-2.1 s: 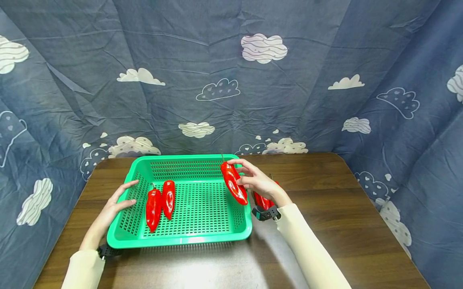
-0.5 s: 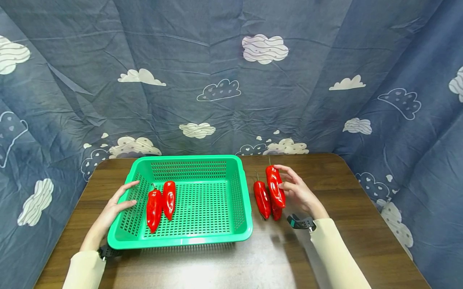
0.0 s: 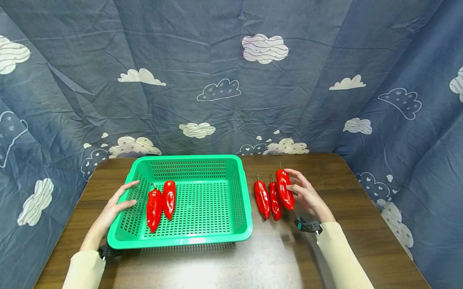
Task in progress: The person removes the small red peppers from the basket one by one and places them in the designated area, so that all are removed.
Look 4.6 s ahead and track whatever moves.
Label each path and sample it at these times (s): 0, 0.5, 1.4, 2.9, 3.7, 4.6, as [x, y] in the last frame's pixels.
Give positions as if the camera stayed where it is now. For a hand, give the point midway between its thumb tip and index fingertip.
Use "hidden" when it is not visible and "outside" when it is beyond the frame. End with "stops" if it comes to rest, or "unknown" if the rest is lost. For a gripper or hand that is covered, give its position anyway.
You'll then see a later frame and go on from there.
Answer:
red pepper: [284, 189] [290, 192] [289, 198] stops
right hand: [292, 178] [297, 181] [294, 187] [290, 173] [264, 168] [225, 168]

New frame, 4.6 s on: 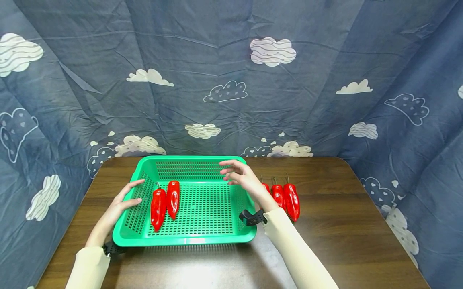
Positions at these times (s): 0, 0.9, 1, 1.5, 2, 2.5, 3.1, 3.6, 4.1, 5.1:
red pepper: [174, 198] [174, 198] [174, 198] [174, 198] [174, 198] [174, 198] [173, 201] [176, 199] [179, 197] [189, 193]
right hand: [230, 169] [204, 174] [202, 175] [194, 180] [187, 186] [185, 188] [178, 192] [181, 193] [184, 191] [194, 184]

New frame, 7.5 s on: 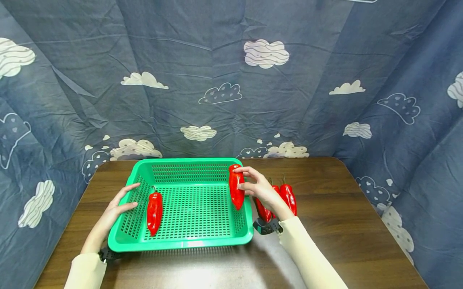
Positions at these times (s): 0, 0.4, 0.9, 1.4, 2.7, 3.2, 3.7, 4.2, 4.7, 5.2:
red pepper: [237, 186] [247, 186] [258, 186] [269, 189] [291, 194] [299, 197] [302, 200] stops
right hand: [243, 178] [253, 176] [264, 176] [276, 179] [297, 184] [305, 187] [308, 190] stops

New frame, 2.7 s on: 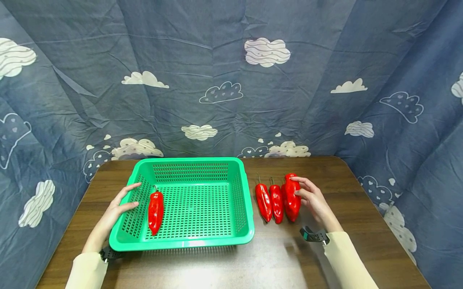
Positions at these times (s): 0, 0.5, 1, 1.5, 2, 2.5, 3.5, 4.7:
red pepper: [292, 193] [301, 197] [303, 200] [305, 201] [303, 202] [302, 201] stops
right hand: [298, 184] [307, 187] [310, 190] [311, 192] [309, 192] [311, 190] [307, 181] [273, 176]

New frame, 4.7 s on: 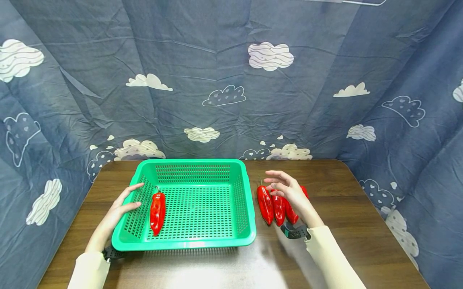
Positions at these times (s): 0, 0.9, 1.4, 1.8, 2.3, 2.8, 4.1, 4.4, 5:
right hand: [275, 178] [241, 176] [225, 178] [213, 180] [200, 182] [192, 187] [173, 199] [171, 201] [166, 204]

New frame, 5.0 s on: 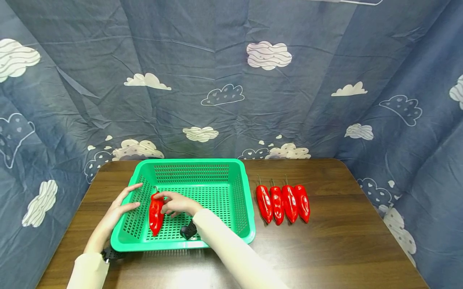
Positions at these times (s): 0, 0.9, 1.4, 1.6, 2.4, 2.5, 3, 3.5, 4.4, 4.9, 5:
red pepper: [156, 214] [153, 215] [153, 215] [155, 214] [161, 210] [162, 209] [170, 205] [179, 201] [191, 195] [200, 194] [201, 193]
right hand: [165, 204] [162, 208] [162, 209] [163, 207] [166, 201] [167, 200] [175, 197] [183, 192] [196, 187] [205, 184] [206, 184]

